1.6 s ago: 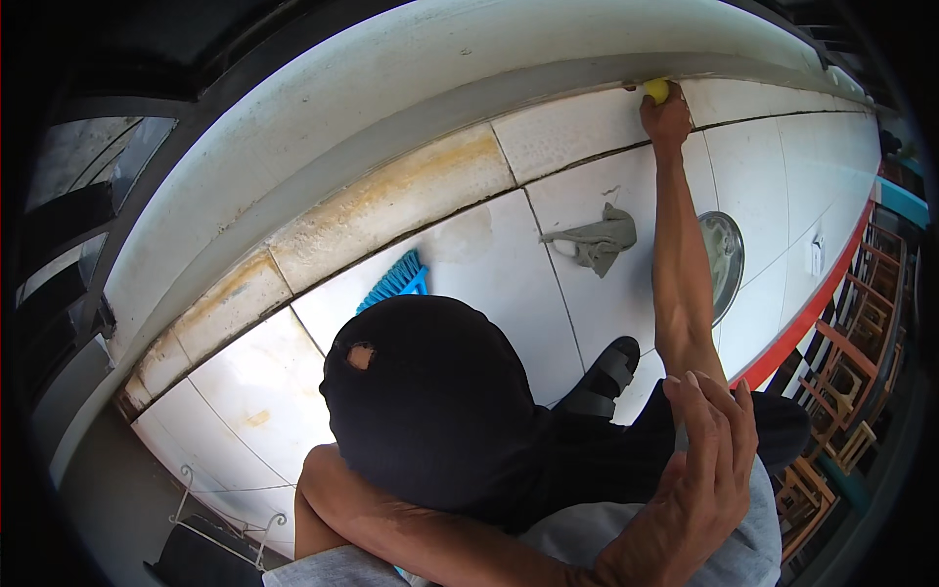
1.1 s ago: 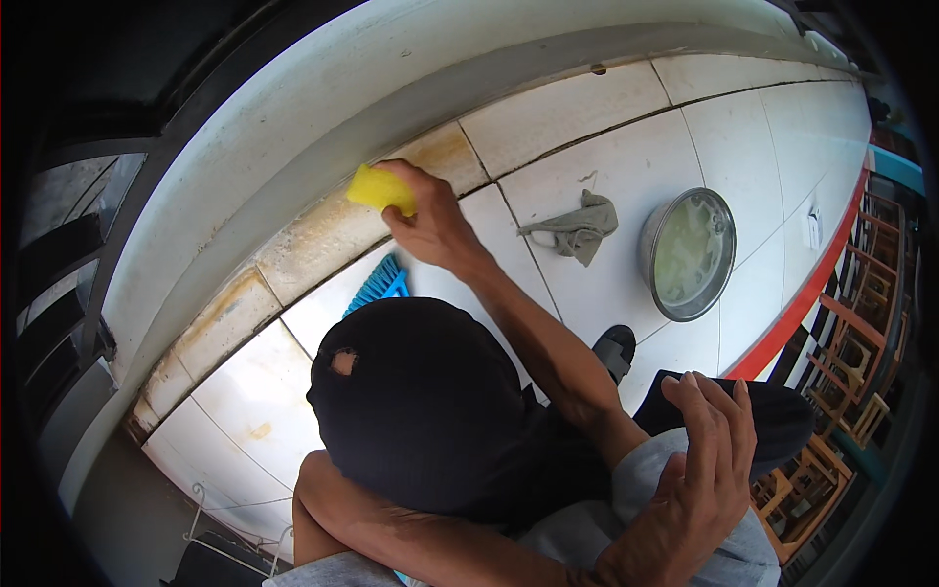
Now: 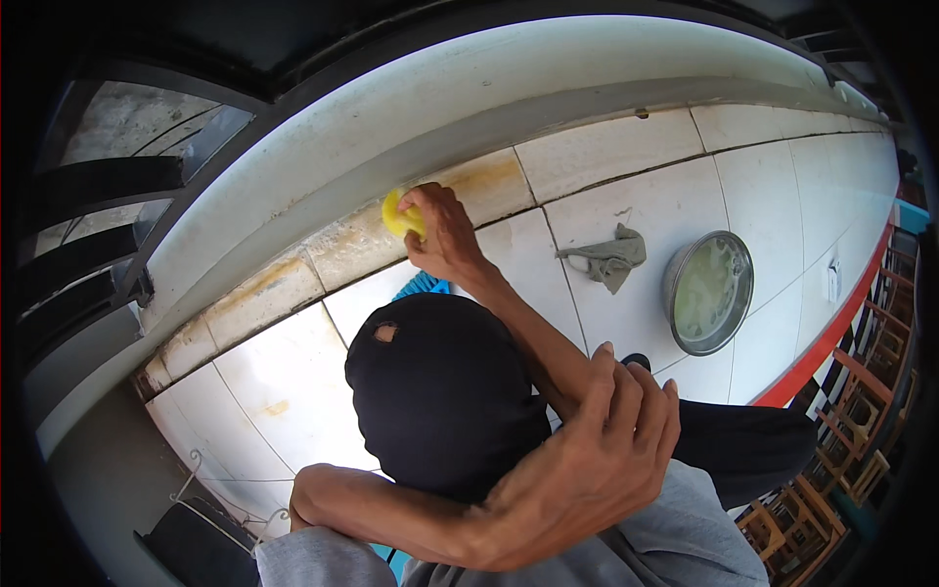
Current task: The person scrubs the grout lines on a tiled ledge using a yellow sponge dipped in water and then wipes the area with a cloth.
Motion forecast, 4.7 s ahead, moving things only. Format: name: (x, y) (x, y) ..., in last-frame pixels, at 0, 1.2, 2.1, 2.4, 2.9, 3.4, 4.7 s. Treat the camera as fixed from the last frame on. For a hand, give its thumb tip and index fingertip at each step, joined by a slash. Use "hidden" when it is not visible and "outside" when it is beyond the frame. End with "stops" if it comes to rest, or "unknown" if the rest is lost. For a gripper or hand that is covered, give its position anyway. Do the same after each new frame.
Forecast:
yellow sponge: (401, 214) (290, 287) (528, 197) (751, 291) (723, 287) (759, 210) (675, 143)
left hand: (616, 428)/(645, 391) (285, 375)/(263, 384) (277, 373)/(254, 376) (276, 367)/(255, 372) (276, 367)/(256, 373) (276, 370)/(255, 378) (282, 381)/(260, 383)
right hand: (413, 229)/(406, 201) (303, 292)/(290, 267) (543, 206)/(532, 152) (761, 276)/(762, 267) (703, 286)/(746, 279) (765, 192)/(761, 187) (674, 135)/(690, 121)

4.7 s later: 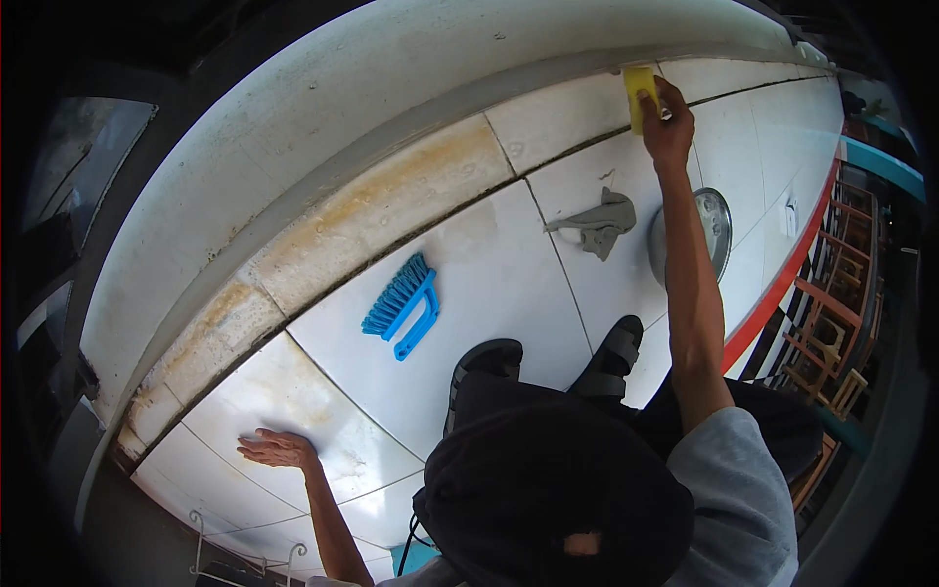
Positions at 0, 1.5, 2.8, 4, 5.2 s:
yellow sponge: (640, 97) (665, 75) (584, 93) (582, 103) (268, 269)
right hand: (640, 90)/(654, 75) (659, 82)/(668, 78) (596, 111)/(598, 96) (588, 114)/(589, 101) (287, 277)/(277, 261)

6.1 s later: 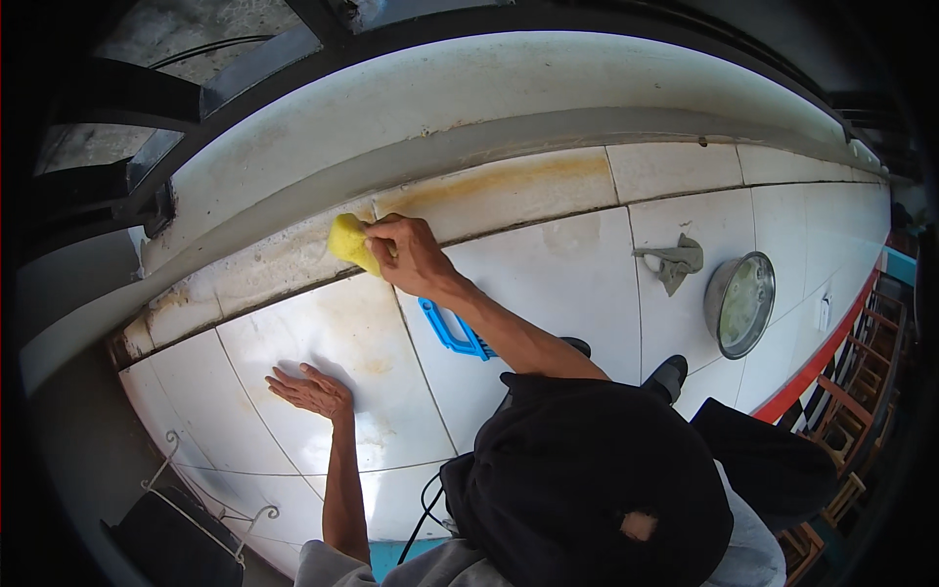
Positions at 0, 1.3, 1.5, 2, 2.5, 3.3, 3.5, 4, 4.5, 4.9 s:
yellow sponge: (354, 242) (752, 265) (770, 266) (779, 313) (753, 308) stops
grey cloth with white scraper: (675, 261) (675, 261) (675, 261) (675, 261) (675, 261) (671, 268) (648, 271) (645, 270) (619, 253) (592, 269)
left hand: (305, 359)/(275, 362) (322, 335)/(289, 335) (302, 352)/(275, 348) (278, 346)/(248, 350) (271, 353)/(241, 357) (456, 276)/(448, 236) (603, 260)/(602, 233) (590, 284)/(586, 298) (604, 270)/(605, 256) (606, 287)/(591, 267)
right hand: (383, 235)/(383, 230) (776, 236)/(750, 227) (779, 227)/(741, 222) (784, 310)/(769, 303) (769, 251)/(773, 242) (680, 281)/(679, 251) (661, 296)/(645, 258) (666, 276)/(628, 248) (607, 275)/(615, 243) (628, 281)/(642, 272)

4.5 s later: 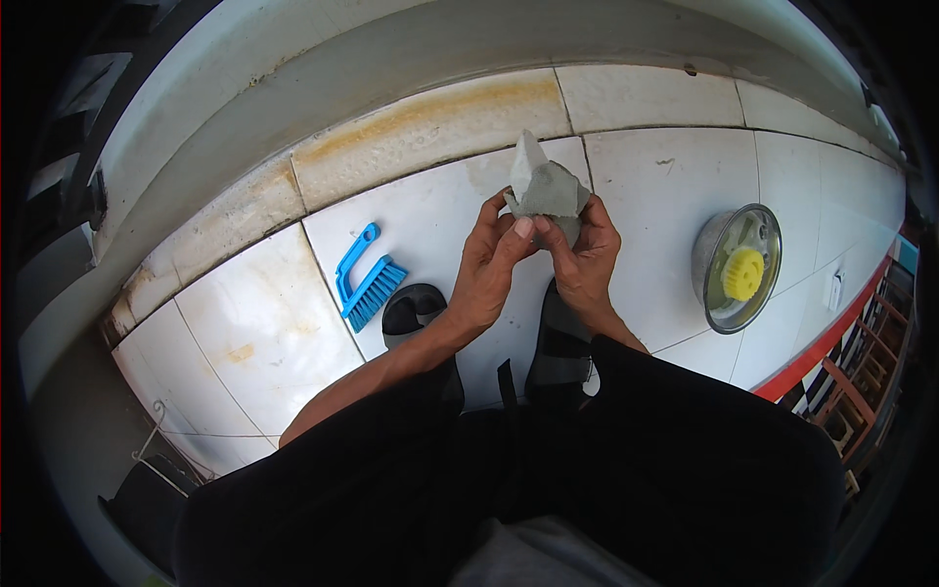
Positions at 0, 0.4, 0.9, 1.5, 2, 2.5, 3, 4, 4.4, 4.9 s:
grey cloth with white scraper: (544, 191) (516, 212) (508, 210) (528, 236) (537, 272) (593, 189) (749, 142) (741, 117) stops
left hand: (520, 212)/(536, 196) (538, 235)/(525, 211) (519, 229)/(514, 205) (516, 263)/(528, 221) (519, 295)/(515, 246) (214, 279)/(201, 270) (239, 263)/(218, 253) (278, 300)/(277, 289) (266, 302)/(267, 292) (265, 295)/(266, 288)
right hand: (536, 219)/(551, 180) (562, 227)/(584, 215) (544, 235)/(555, 240) (540, 258)/(538, 222) (555, 303)/(555, 251) (594, 208)/(593, 173) (745, 144)/(762, 132) (738, 124)/(748, 109) stops

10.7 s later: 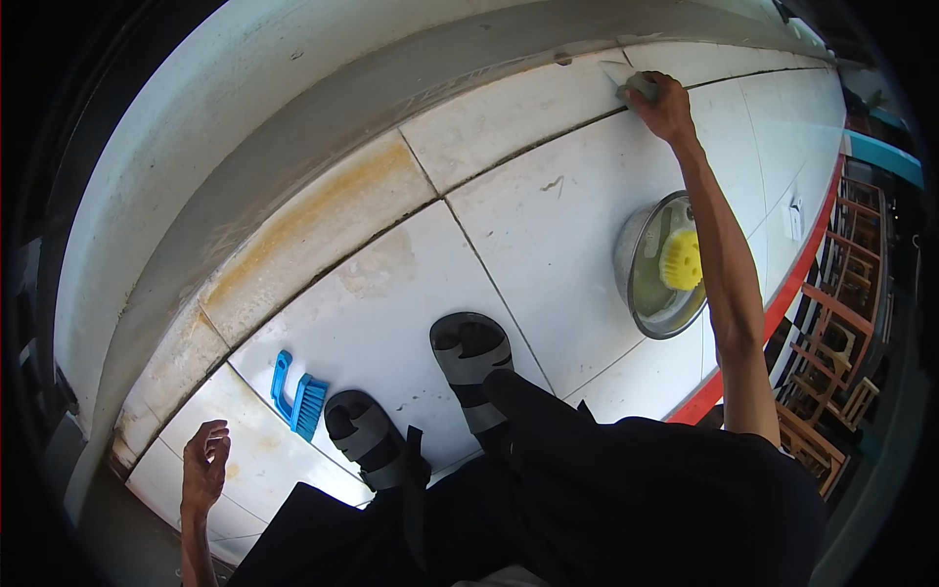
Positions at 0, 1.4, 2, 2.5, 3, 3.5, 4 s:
grey cloth with white scraper: (634, 85) (629, 89) (629, 93) (600, 98) (566, 107) (567, 100) (548, 110)
right hand: (632, 90)/(642, 73) (635, 91)/(646, 69) (625, 101)/(637, 78) (598, 104)/(605, 79) (566, 117)/(576, 89) (556, 111)/(573, 92) (541, 117)/(556, 93)

